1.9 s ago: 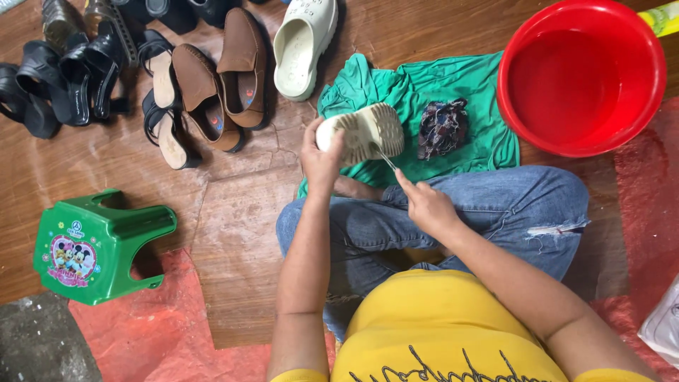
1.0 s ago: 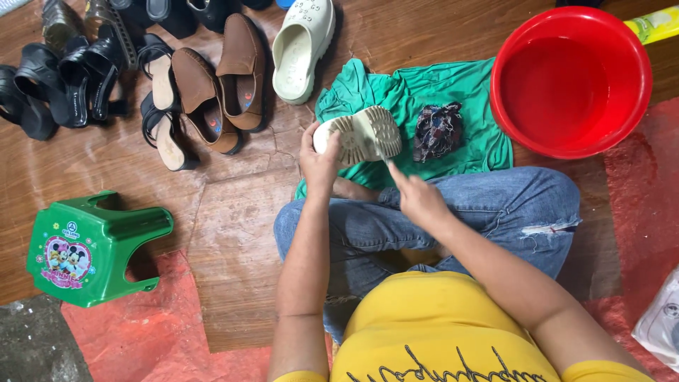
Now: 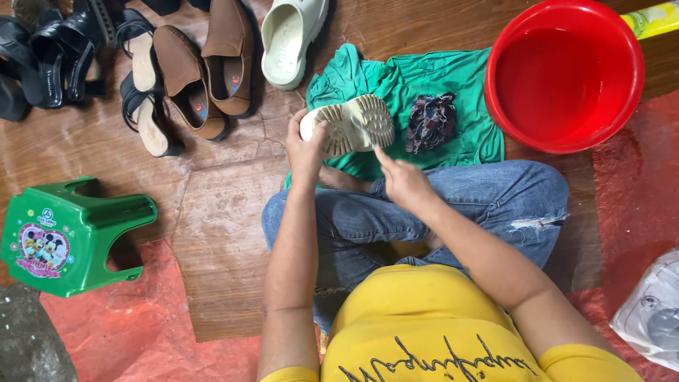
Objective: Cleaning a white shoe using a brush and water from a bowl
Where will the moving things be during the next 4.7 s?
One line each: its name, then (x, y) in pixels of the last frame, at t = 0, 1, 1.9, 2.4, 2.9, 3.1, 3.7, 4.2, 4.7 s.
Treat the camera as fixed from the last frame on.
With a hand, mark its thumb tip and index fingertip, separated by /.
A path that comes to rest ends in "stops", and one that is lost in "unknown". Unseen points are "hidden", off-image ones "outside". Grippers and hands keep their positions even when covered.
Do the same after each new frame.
toothbrush: (373, 142) (360, 139) (361, 147) (363, 154) (359, 158) (374, 136) (360, 151) (366, 156) (375, 152)
right hand: (384, 171)/(373, 148) (367, 171)/(356, 147) (373, 181)/(361, 155) (377, 190)/(365, 163) (370, 195)/(359, 169) (383, 165)/(373, 141) (370, 188)/(361, 160) (378, 190)/(367, 163) (385, 185)/(375, 159)

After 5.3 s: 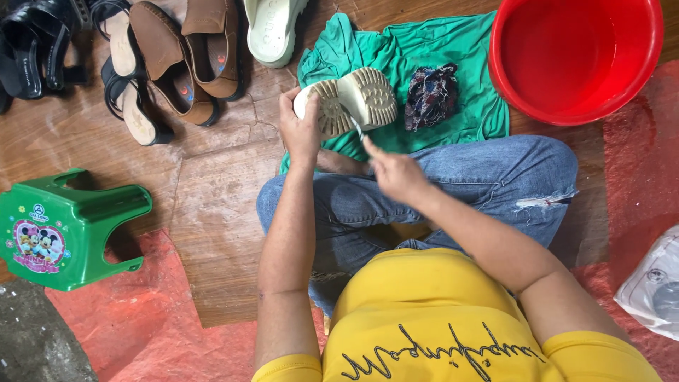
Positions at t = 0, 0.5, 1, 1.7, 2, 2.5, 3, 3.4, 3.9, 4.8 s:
toothbrush: (360, 132) (370, 110) (360, 115) (379, 122) (370, 120) (468, 118) (490, 119) stops
dark patterned rag: (431, 97) (431, 97) (431, 97) (431, 97) (431, 97) (431, 97) (428, 94) (419, 106) (455, 72) (418, 97)
right hand: (375, 166)/(362, 140) (382, 135)/(369, 113) (364, 150)/(353, 123) (395, 153)/(383, 129) (383, 152)/(371, 126) (481, 143)/(474, 123) (410, 125)/(422, 81) (427, 92)/(426, 88) (518, 26)/(477, 32) (421, 120)/(419, 111)

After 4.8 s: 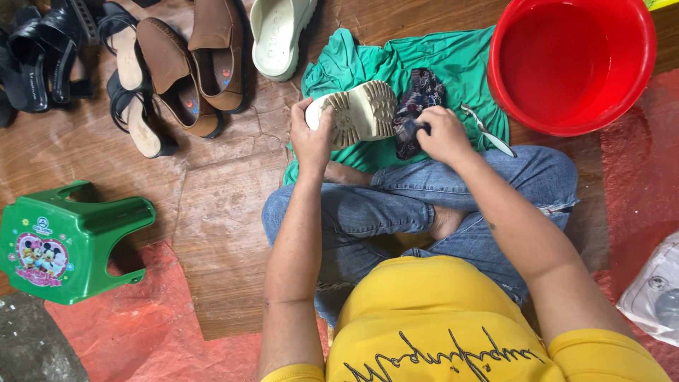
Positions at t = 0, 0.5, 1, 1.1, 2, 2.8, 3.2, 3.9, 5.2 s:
dark patterned rag: (418, 110) (381, 115) (388, 98) (391, 100) (375, 130) (389, 131) (388, 124) (389, 119) (390, 115)
right hand: (420, 132)/(418, 123) (367, 91)/(371, 88) (371, 124)/(366, 117) (373, 134)/(370, 128) (363, 115)/(356, 102) (371, 146)/(360, 145) (382, 109)/(380, 102) (370, 135)/(369, 136) (375, 135)/(368, 122)

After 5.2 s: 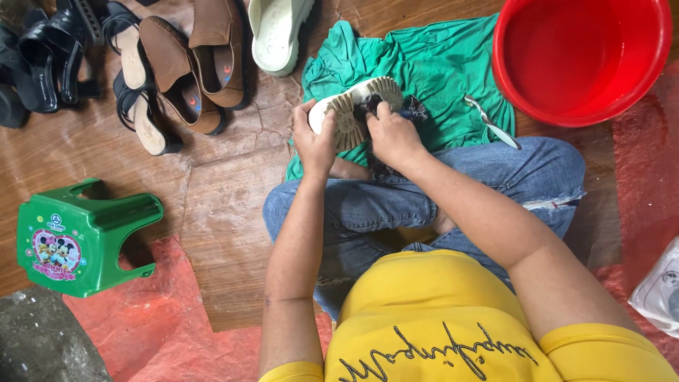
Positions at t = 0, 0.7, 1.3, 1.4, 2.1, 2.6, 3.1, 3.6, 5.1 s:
dark patterned rag: (389, 110) (376, 125) (390, 134) (386, 144) (381, 110) (404, 129) (387, 95) (403, 115) (404, 157)
left hand: (332, 113)/(313, 101) (328, 110)/(311, 100) (329, 110)/(313, 98) (328, 110)/(311, 98) (326, 108)/(309, 98) (328, 109)/(311, 99) (330, 107)/(311, 95) (334, 109)/(315, 95) (337, 114)/(325, 108)
right hand: (374, 130)/(368, 118) (352, 102)/(346, 90) (377, 147)/(368, 142) (386, 137)/(377, 124) (360, 121)/(350, 110) (393, 149)/(383, 145) (371, 113)/(359, 91) (382, 146)/(373, 139) (405, 190)/(395, 179)

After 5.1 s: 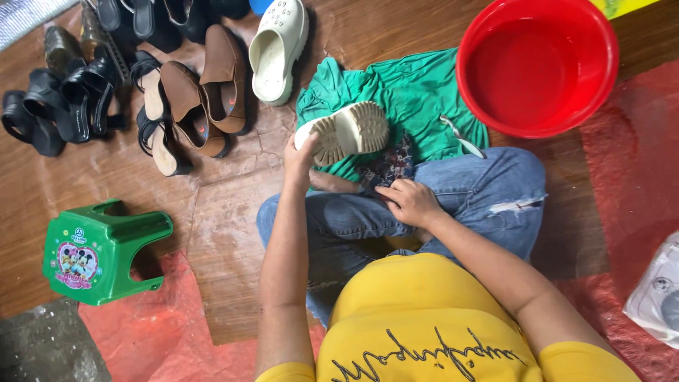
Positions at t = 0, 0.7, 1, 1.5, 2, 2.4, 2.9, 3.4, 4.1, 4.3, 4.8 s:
white clog: (344, 133) (348, 139) (373, 137) (340, 113) (353, 88) (353, 89) (350, 91) (354, 94) (324, 42) (322, 42) (322, 36)
left hand: (321, 133)/(312, 128) (349, 158)/(330, 149) (368, 171)/(350, 159) (352, 154)/(326, 134) (370, 164)/(361, 128) (370, 149)/(356, 127) (362, 136)/(345, 123) (358, 104)/(360, 113) (309, 38)/(313, 53) (274, 35)/(285, 55) outside/(294, 36)
right hand: (387, 199)/(376, 190) (393, 213)/(383, 201) (398, 214)/(385, 201) (394, 210)/(381, 200) (388, 208)/(377, 199) (388, 206)/(376, 198) (389, 208)/(377, 198) (387, 205)/(376, 198) (386, 200)/(377, 195) (387, 201)/(377, 195) (388, 207)/(379, 197)

